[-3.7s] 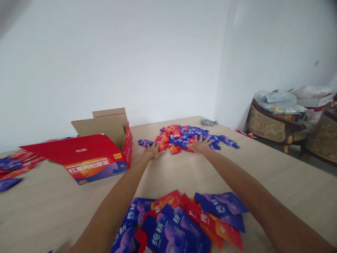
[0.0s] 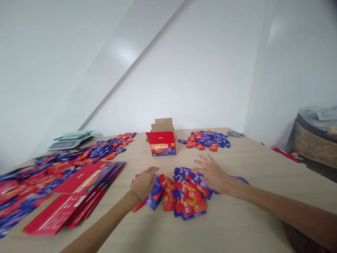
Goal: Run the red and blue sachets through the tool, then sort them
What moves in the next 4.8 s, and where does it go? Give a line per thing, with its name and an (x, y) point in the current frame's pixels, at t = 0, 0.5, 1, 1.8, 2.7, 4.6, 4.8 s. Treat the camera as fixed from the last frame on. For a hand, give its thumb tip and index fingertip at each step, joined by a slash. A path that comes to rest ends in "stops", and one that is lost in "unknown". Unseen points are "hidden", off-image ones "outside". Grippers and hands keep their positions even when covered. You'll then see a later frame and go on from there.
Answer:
batch of red and blue sachets: (183, 191) (196, 184) (196, 187) (192, 190) stops
red sachet: hidden (132, 197) (133, 190) (135, 187) (131, 189) (125, 193) (123, 189)
red sachet: hidden hidden hidden (145, 187) (136, 191) (130, 190) (130, 190)
red sachet: hidden hidden hidden hidden (166, 180) (145, 187) (144, 185)
left hand: (153, 178)/(160, 169) (133, 218)/(140, 205) (125, 209)/(130, 209) (135, 200)/(140, 187) (131, 202)/(135, 193) (120, 209)/(128, 198) (120, 205)/(128, 198)
right hand: (202, 177)/(194, 170) (145, 207)/(139, 191) (154, 190)/(151, 182) (151, 200)/(149, 187) (160, 198)/(163, 181) (141, 199)/(140, 188) (140, 197)/(139, 188)

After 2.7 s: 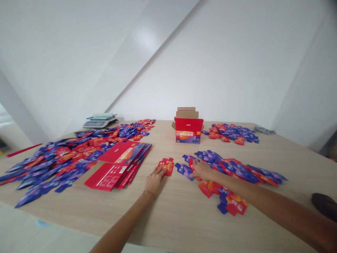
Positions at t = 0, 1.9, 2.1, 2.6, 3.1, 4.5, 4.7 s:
red sachet: (163, 166) (159, 168) (156, 164) stops
red sachet: (192, 163) (172, 167) (171, 165) stops
red sachet: hidden (182, 181) (180, 179) (176, 169) (173, 166) (176, 165) (176, 165)
left hand: (165, 176)/(167, 170) (156, 180)/(162, 172) (156, 177)/(161, 172) (155, 175)/(159, 169) (156, 173)/(160, 167) (206, 198)/(210, 188) (200, 194)/(201, 194)
right hand: (190, 177)/(191, 163) (172, 175)/(170, 166) (171, 174)/(169, 166) (169, 164)/(169, 160) (174, 177)/(169, 165) (201, 161)/(194, 154) unknown

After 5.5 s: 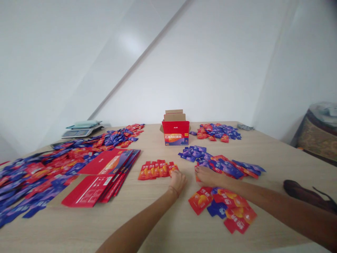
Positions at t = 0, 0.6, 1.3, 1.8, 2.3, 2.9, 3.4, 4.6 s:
red sachet: (200, 174) (177, 169) stops
red sachet: (200, 200) (200, 200) (200, 200) (194, 194) (181, 168) (178, 168) stops
red sachet: hidden (207, 181) (204, 182) (203, 173) (189, 167) (183, 167) (185, 169) (181, 168)
left hand: (182, 179)/(180, 181) (151, 179)/(154, 170) (148, 183)/(154, 174) (187, 211)/(192, 203) (188, 178)/(189, 175) (143, 182)/(143, 174) (149, 185)/(153, 176) (148, 185)/(151, 175)
right hand: (199, 182)/(198, 177) (173, 180)/(173, 172) (205, 187)/(199, 180) (210, 183)/(206, 180) (193, 171)/(193, 173) (184, 176)/(179, 167) (184, 174)/(182, 166) (174, 178)/(171, 165)

